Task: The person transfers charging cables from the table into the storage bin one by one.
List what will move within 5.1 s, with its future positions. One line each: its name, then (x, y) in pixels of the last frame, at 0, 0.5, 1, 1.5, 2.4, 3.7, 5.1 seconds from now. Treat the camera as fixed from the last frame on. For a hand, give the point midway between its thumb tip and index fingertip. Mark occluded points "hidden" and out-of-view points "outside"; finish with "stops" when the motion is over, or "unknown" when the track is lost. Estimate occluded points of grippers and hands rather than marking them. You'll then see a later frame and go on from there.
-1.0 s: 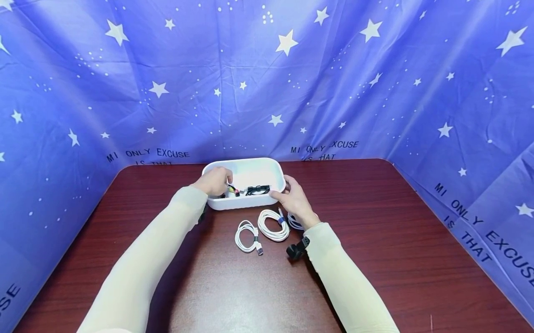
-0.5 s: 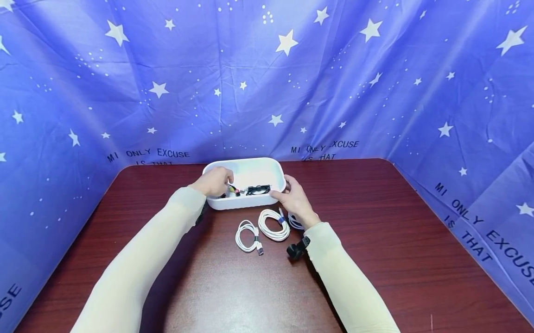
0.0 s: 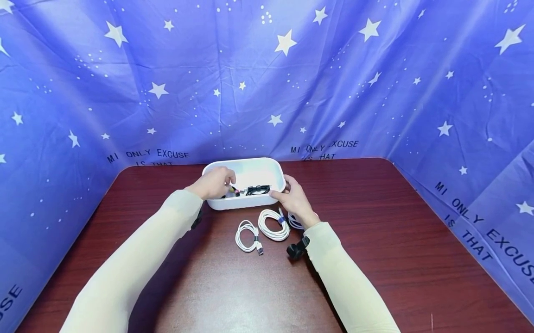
left hand: (236, 185) (240, 191) (244, 192) (245, 196) (250, 208) (257, 226) (256, 229)

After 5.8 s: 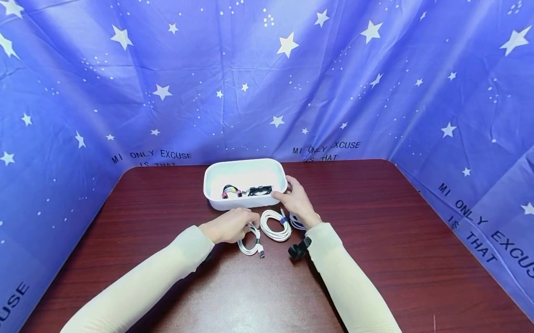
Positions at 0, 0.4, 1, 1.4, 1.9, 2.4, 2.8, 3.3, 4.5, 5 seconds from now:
white coiled cable with dark strap: (249, 240) (249, 239) (249, 240) (247, 236) (248, 225) (247, 206) (246, 192) (245, 184) (242, 189) (242, 190)
left hand: (257, 229) (257, 229) (257, 229) (255, 225) (256, 213) (252, 195) (249, 182) (245, 174) (244, 183) (244, 184)

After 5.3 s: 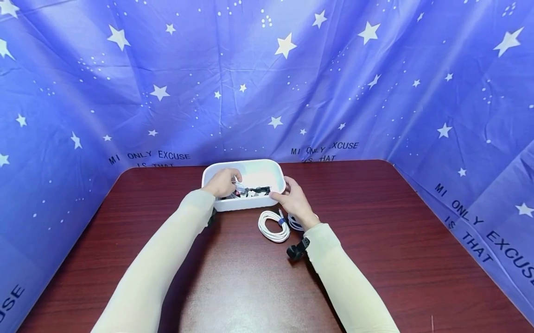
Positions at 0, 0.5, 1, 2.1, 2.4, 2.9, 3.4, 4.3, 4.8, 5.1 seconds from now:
left hand: (242, 185) (241, 184) (241, 182) (240, 185) (238, 187) (235, 190) (231, 192) (213, 189) (210, 192) (211, 194)

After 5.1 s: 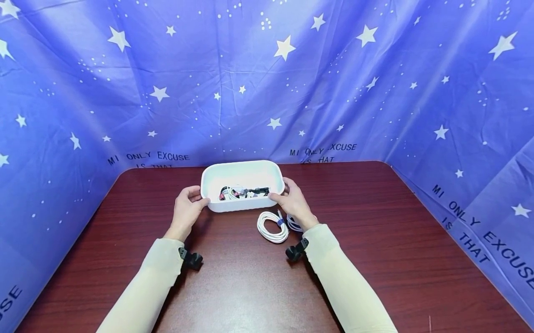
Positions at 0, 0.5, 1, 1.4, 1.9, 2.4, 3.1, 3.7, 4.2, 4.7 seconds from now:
right hand: (282, 187) (282, 187) (282, 187) (283, 187) (289, 186) (295, 191) (302, 203) (310, 209) (310, 214) (312, 216)

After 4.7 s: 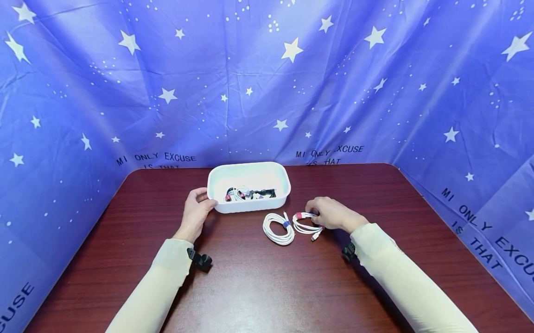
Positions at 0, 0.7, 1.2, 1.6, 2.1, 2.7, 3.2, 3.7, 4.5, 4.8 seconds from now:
white coiled cable with red strap: (308, 223) (309, 223) (309, 222) (310, 217) (299, 201) (278, 187) (268, 180) (263, 183) (265, 189) (265, 191)
right hand: (318, 218) (320, 217) (320, 215) (319, 209) (309, 194) (288, 179) (278, 171) (273, 174) (273, 181) (272, 182)

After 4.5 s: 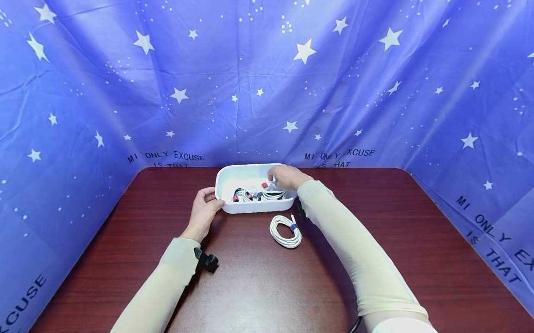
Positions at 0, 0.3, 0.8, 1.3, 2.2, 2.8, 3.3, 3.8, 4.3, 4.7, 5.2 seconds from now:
right hand: (281, 182) (281, 184) (281, 183) (280, 182) (285, 183) (289, 189) (289, 200) (292, 210) (296, 219) (297, 223) (299, 227)

